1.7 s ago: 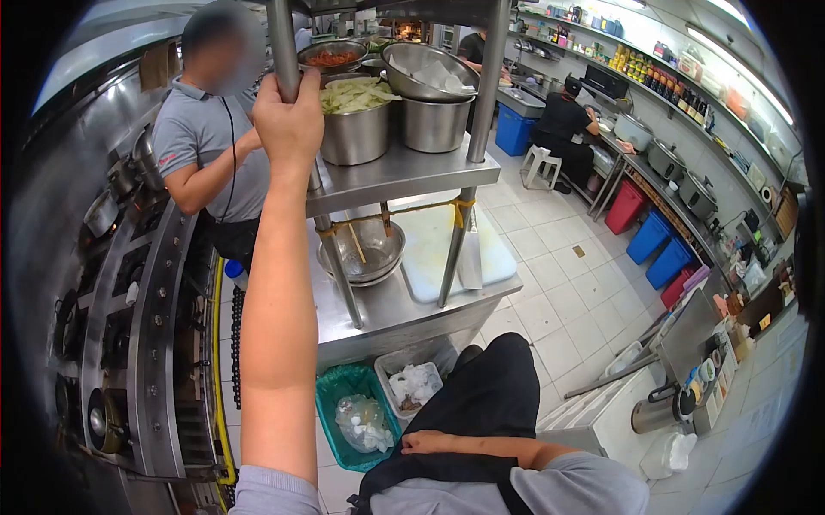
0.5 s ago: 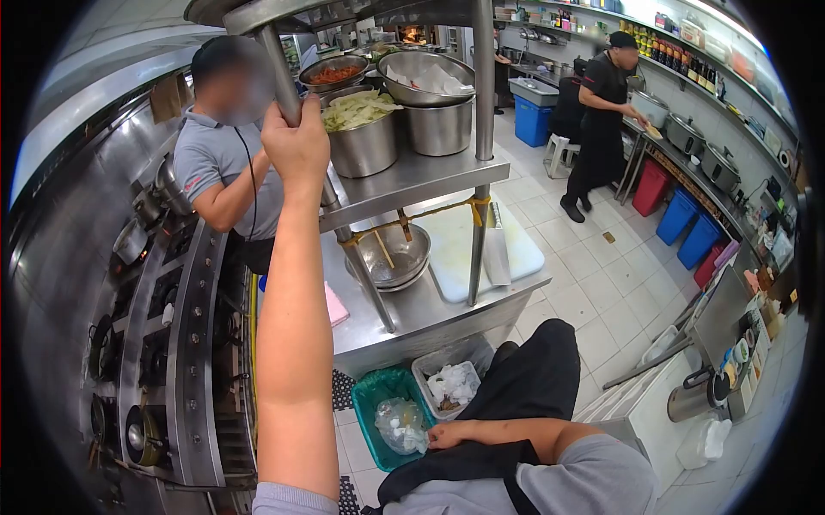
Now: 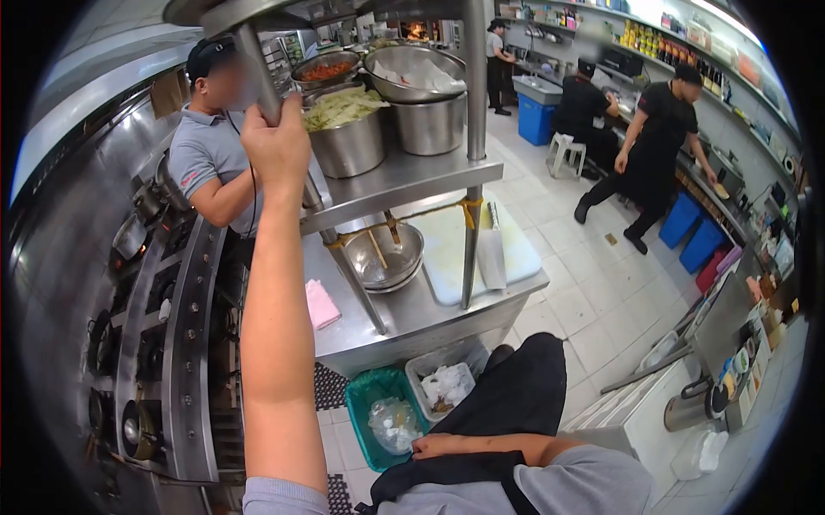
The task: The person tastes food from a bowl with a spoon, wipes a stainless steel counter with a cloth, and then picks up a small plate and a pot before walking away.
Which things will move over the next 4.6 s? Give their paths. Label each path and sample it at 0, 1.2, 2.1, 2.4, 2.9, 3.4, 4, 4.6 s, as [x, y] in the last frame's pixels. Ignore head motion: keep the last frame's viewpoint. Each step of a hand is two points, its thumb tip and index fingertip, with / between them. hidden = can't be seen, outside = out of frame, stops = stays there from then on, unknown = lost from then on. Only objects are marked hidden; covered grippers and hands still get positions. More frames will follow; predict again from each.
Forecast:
left hand: [293, 95]/[289, 110] [285, 110]/[270, 115] [278, 110]/[266, 112] [280, 111]/[268, 114] [282, 113]/[271, 115] [286, 110]/[273, 115] [286, 111]/[274, 113] [280, 113]/[268, 116]
right hand: [414, 458]/[418, 453] [464, 368]/[462, 362] [535, 362]/[548, 350] [527, 364]/[546, 353] [516, 347]/[532, 339] [516, 327]/[524, 328] stops

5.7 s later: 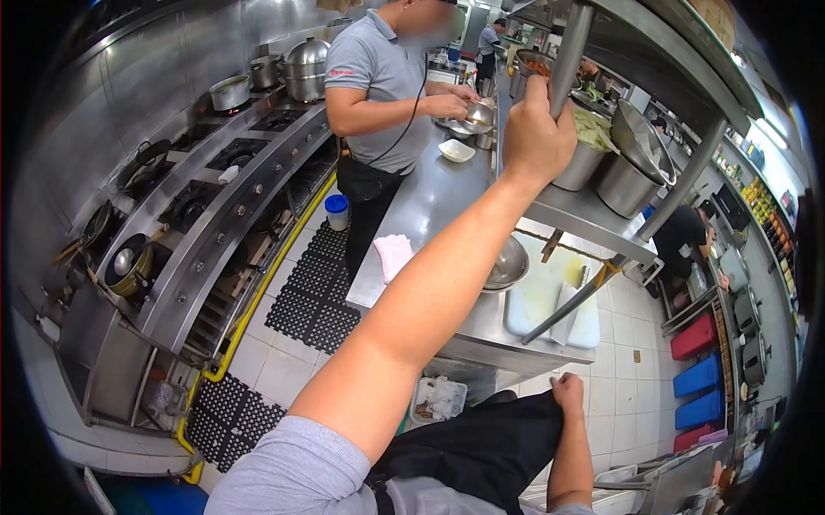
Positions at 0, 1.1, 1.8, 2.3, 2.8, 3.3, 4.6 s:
small steel bowl: [469, 118] [456, 92] [438, 56] [447, 64] [456, 124] [453, 177] [465, 202]
folded pink cloth: [393, 255] [393, 255] [393, 255] [393, 255] [393, 255] [393, 255] [393, 292]
left hand: [569, 101]/[554, 92] [569, 102]/[552, 93] [570, 102]/[553, 91] [571, 104]/[555, 95] [570, 103]/[556, 91] [568, 101]/[552, 93] [474, 310]/[457, 245]

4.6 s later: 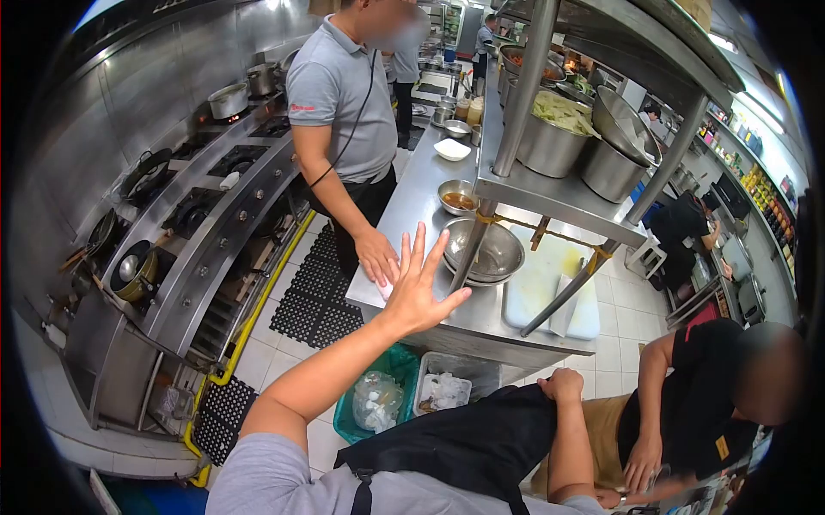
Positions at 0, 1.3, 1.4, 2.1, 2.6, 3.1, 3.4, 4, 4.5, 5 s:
folded pink cloth: [385, 282] [427, 204] [427, 199] [406, 210] [423, 162] [431, 146] [425, 164] hidden hidden [385, 269]
left hand: [464, 297]/[444, 235] [334, 404]/[323, 400] [339, 403]/[329, 398] [349, 408]/[340, 405] [359, 417]/[350, 413] [355, 401]/[347, 400] [369, 331]/[362, 309] [438, 290]/[479, 225] [476, 283]/[584, 280] [427, 129]/[577, 94]
right hand: [539, 381]/[557, 384] [553, 359]/[544, 373] [556, 358]/[546, 371] [566, 370]/[570, 371] [562, 373]/[571, 371] [561, 373]/[572, 369] [560, 374]/[570, 370] [550, 377]/[562, 373] [553, 374]/[556, 378] [550, 384]/[567, 377]

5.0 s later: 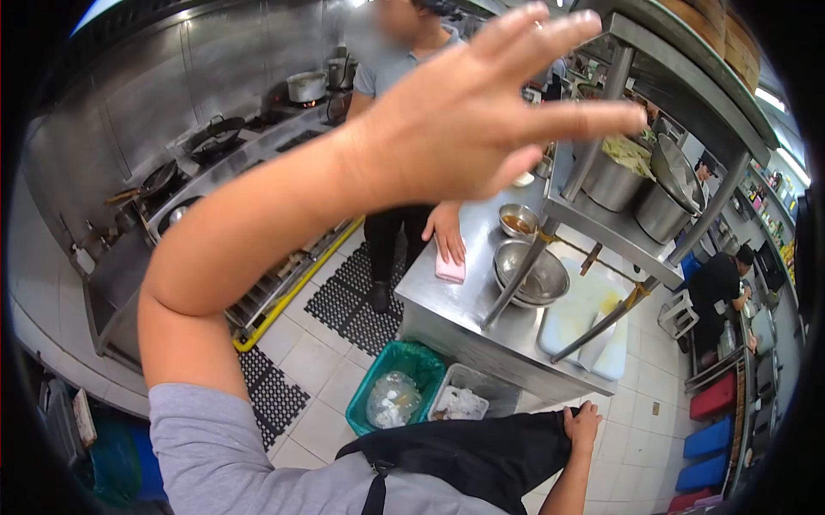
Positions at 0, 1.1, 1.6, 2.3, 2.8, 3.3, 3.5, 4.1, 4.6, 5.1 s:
small steel bowl: [518, 221] [518, 221] [516, 216] [507, 169] [495, 152] [503, 152] [504, 154] [504, 152] [497, 125] [487, 85]
metal spoon: hidden hidden hidden [506, 169] [491, 147] [493, 150] [493, 152] [492, 149] [491, 111] hidden
left hand: [537, 139]/[640, 130] [374, 342]/[350, 320] [398, 395]/[391, 391] [419, 429]/[413, 425] [361, 401]/[351, 400] [385, 418]/[378, 420] [381, 417]/[375, 417] [342, 425]/[335, 434] [356, 414]/[350, 417] [357, 408]/[351, 407]
right hand: [568, 411]/[585, 408] [573, 413]/[564, 423] [581, 440]/[572, 436] [578, 403]/[582, 408] [576, 400]/[580, 405] [565, 398]/[571, 399] [552, 403]/[559, 400] [464, 443]/[463, 440] [453, 416]/[458, 413] [562, 323]/[558, 326]

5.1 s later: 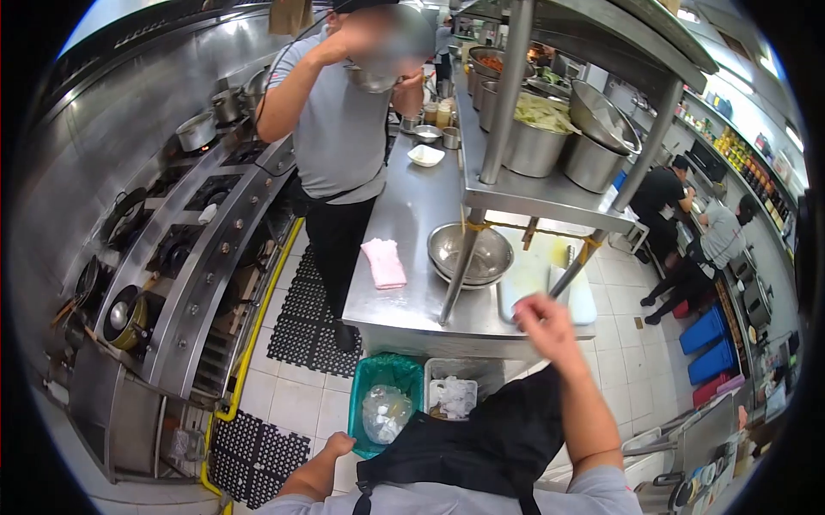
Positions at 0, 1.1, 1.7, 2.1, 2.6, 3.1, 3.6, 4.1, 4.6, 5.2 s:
small steel bowl: [371, 77] [386, 107] [402, 116] [406, 120] [402, 127] [402, 125] [398, 126] [401, 128] [401, 126] [384, 131]
metal spoon: hidden [362, 98] [398, 112] [412, 111] [414, 130] [424, 122] [414, 125] [407, 124] [410, 123] [471, 131]
left hand: [356, 440]/[350, 441] [365, 454]/[358, 456] [408, 461]/[404, 459] [383, 479]/[381, 480] [362, 453]/[358, 447] [374, 459]/[370, 455] [453, 445]/[454, 447] [485, 447]/[479, 448] [548, 424]/[572, 372] [559, 385]/[585, 375]
right hand: [520, 310]/[517, 313] [655, 70]/[661, 94] [660, 75]/[664, 96] [660, 75]/[661, 94] [661, 77]/[663, 94] [661, 78]/[664, 98] [659, 79]/[663, 98] [659, 78]/[662, 95] [659, 80]/[663, 98] [667, 83]/[670, 102]

